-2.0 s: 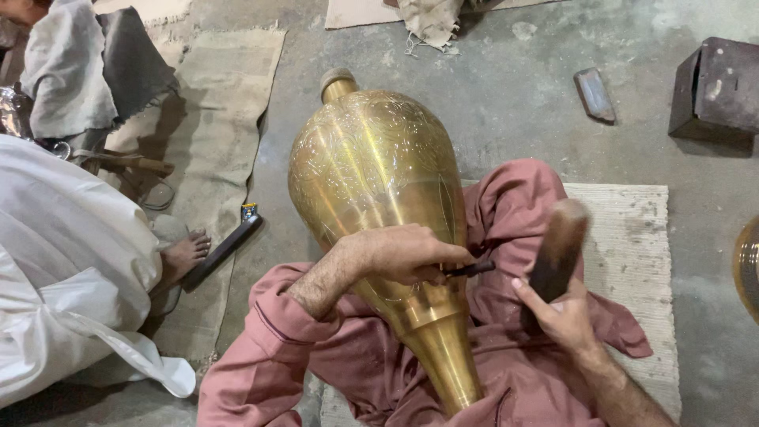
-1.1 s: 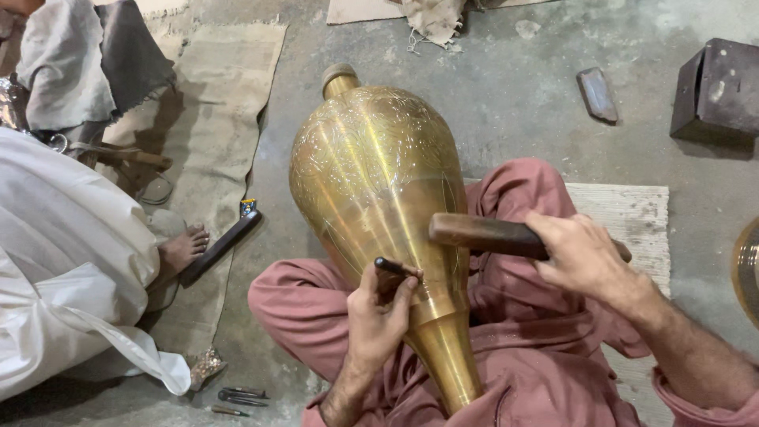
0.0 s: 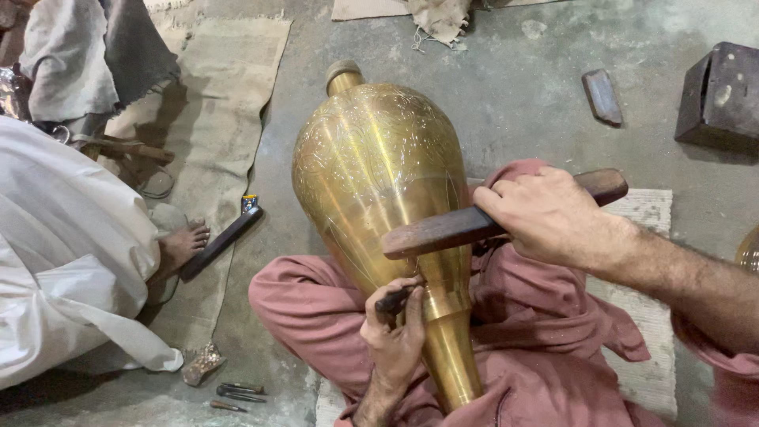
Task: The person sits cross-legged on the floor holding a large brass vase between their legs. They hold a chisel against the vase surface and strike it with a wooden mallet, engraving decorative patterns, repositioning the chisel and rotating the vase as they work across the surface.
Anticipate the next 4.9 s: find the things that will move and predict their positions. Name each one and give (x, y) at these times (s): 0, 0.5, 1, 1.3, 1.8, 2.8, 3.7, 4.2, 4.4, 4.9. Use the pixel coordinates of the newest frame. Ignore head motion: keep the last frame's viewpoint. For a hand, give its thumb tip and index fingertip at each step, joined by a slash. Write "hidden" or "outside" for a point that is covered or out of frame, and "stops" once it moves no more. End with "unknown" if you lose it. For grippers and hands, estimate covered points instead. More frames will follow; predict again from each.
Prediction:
dark wooden mallet stick: (508, 217) (463, 279) (489, 246) (456, 260) (458, 212) (461, 219) (453, 216) (455, 240) (453, 239) (453, 250)
small dark engraving chisel: (397, 295) hidden hidden hidden (408, 269) (404, 274) (409, 270) hidden hidden hidden
left hand: (417, 291)/(400, 280) (438, 310)/(420, 303) (430, 306)/(417, 296) (419, 293)/(408, 282) (423, 279)/(416, 264) (423, 284)/(411, 268) (423, 280)/(417, 268) (420, 289)/(413, 273) (419, 286)/(416, 272) (424, 296)/(418, 282)
right hand: (509, 214)/(489, 200) (462, 276)/(451, 250) (449, 259)/(453, 234) (450, 260)/(452, 240) (476, 222)/(464, 198) (480, 220)/(458, 193) (465, 221)/(453, 206) (451, 237)/(457, 226) (442, 240)/(451, 223) (456, 244)/(455, 235)

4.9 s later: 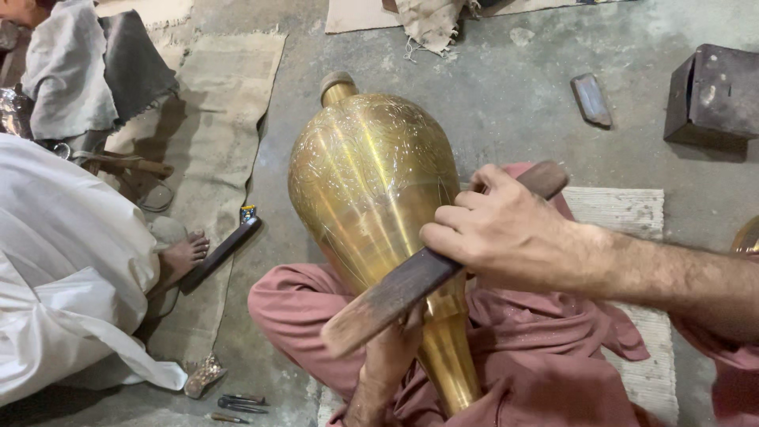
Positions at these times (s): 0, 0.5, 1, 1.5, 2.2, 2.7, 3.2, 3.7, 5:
dark wooden mallet stick: (448, 255) (455, 260) (457, 223) (462, 212) (430, 263) (416, 293) (463, 274) (467, 227) (516, 190)
small dark engraving chisel: hidden hidden (390, 280) (400, 272) hidden hidden hidden (392, 270) (412, 267)
left hand: (423, 301)/(417, 288) (421, 304)/(415, 289) (407, 289)/(386, 264) (411, 285)/(398, 258) (413, 300)/(404, 287) (419, 304)/(406, 290) (426, 311)/(411, 294) (405, 283)/(390, 255) (414, 287)/(412, 255)
right hand: (451, 249)/(449, 240) (438, 261)/(441, 243) (477, 244)/(455, 196) (491, 221)/(474, 199) (441, 249)/(442, 236) (425, 271)/(428, 260) (441, 251)/(445, 238) (479, 243)/(460, 206) (513, 219)/(507, 188)

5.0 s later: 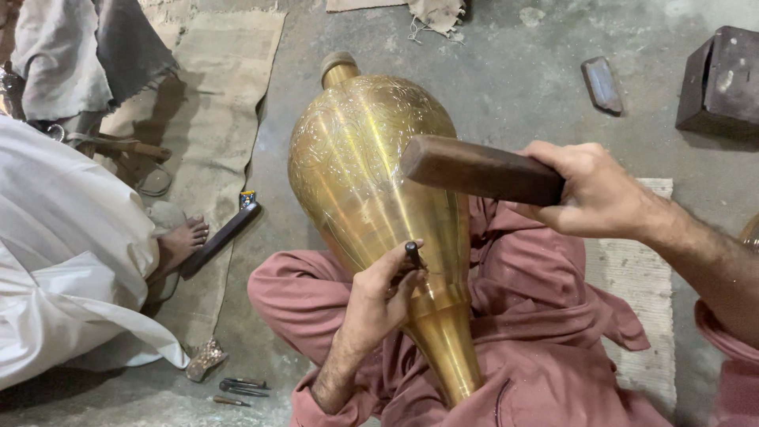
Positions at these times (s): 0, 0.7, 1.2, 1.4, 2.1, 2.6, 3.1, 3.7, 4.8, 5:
dark wooden mallet stick: (522, 178) (519, 200) (504, 182) (488, 195) (506, 179) (528, 208) (509, 199) (519, 255) (515, 299) (515, 299)
small dark engraving chisel: (414, 255) (415, 258) (412, 254) (412, 258) (381, 251) (403, 258) (414, 256) (284, 240) (264, 300) (267, 277)
left hand: (415, 276)/(414, 243) (417, 273)/(413, 252) (413, 273)/(408, 238) (416, 272)/(411, 244) (391, 261)/(381, 238) (413, 276)/(403, 248) (416, 276)/(411, 246) (300, 246)/(296, 233) (261, 295)/(271, 289) (281, 296)/(291, 291)
right hand: (518, 208)/(512, 176) (533, 212)/(513, 192) (503, 210)/(499, 189) (487, 215)/(484, 187) (507, 200)/(497, 170) (505, 234)/(521, 227) (507, 218)/(496, 192) (498, 270)/(517, 232) (579, 133)/(575, 150) (589, 142)/(588, 154)

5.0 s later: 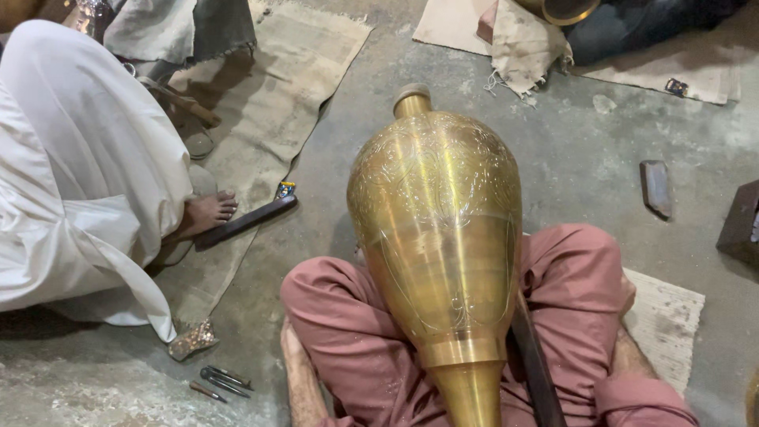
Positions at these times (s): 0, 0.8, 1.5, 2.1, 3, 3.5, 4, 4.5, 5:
small dark engraving chisel: (279, 271) (325, 174) (328, 181) (341, 194) (254, 302) (344, 295) (492, 316) (535, 257) (513, 247)
left hand: (283, 294)/(294, 292) (330, 163)/(341, 166) (333, 168)/(344, 167) (344, 177)/(361, 169) (255, 296)/(257, 293) (357, 294)/(354, 275) (452, 333)/(456, 317) (339, 248)/(330, 238) (322, 231)/(311, 219)
right hand: (626, 233)/(622, 244) (499, 171)/(472, 175) (496, 176)/(467, 176) (517, 170)/(490, 180) (585, 226)/(598, 214) (540, 286)/(541, 272) (497, 320)/(506, 296) (519, 261)/(525, 251) (509, 252)/(520, 239)

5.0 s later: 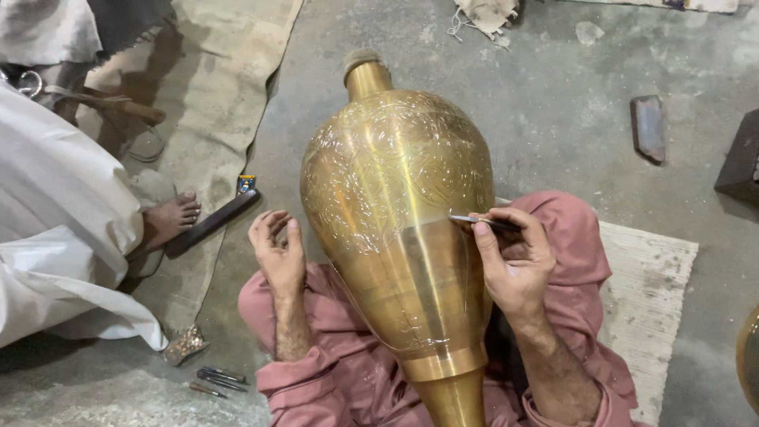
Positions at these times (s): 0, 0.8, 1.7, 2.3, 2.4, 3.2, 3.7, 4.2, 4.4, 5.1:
small dark engraving chisel: (486, 222) (484, 302) (475, 297) (473, 302) (477, 299) (474, 282) (468, 283) (462, 284) (466, 281) (489, 283)
left hand: (292, 221)/(280, 209) (307, 210)/(303, 189) (315, 203)/(310, 179) (313, 202)/(308, 178) (314, 203)/(307, 178) (310, 205)/(303, 181) stops
right hand: (482, 227)/(492, 212) (465, 316)/(465, 304) (459, 298)/(466, 289) (458, 308)/(463, 295) (465, 306)/(469, 294) (463, 291)/(464, 280) (455, 295)/(449, 281) (445, 301)/(443, 285) (449, 298)/(447, 283) (466, 300)/(469, 290)

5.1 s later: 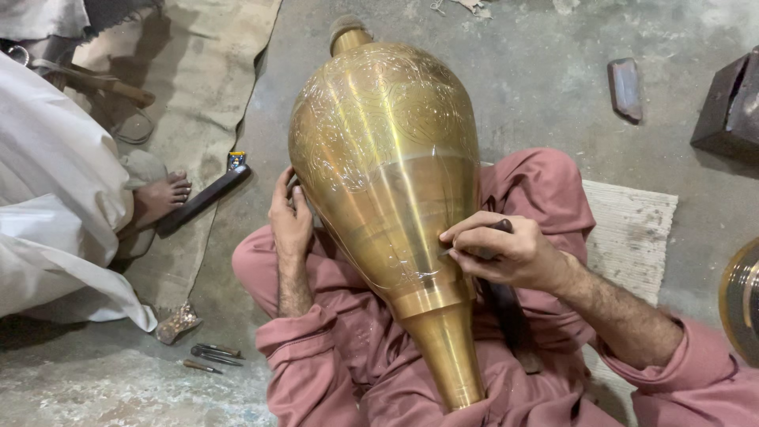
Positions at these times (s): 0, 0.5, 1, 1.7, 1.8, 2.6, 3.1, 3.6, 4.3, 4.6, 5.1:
small dark engraving chisel: (477, 238) (484, 227) (476, 223) (461, 238) (459, 238) (450, 238) (450, 233) (448, 227) (489, 199) (480, 171) (475, 167)
left hand: (296, 183)/(290, 160) (295, 182)/(289, 159) (297, 182)/(290, 159) (302, 180)/(295, 156) (302, 180)/(296, 156) (304, 179)/(297, 155) (305, 179)/(298, 156) (305, 181)/(298, 158) (303, 182)/(296, 158) (302, 189)/(294, 166) (302, 198)/(295, 175)
right hand: (455, 257)/(458, 246) (465, 241)/(467, 231) (453, 235)/(456, 222) (442, 248)/(443, 235) (440, 250)/(442, 235) (433, 249)/(433, 234) (435, 249)/(434, 233) (433, 236)/(433, 220) (477, 204)/(480, 193) (474, 177)/(481, 163) (473, 170)/(481, 159)

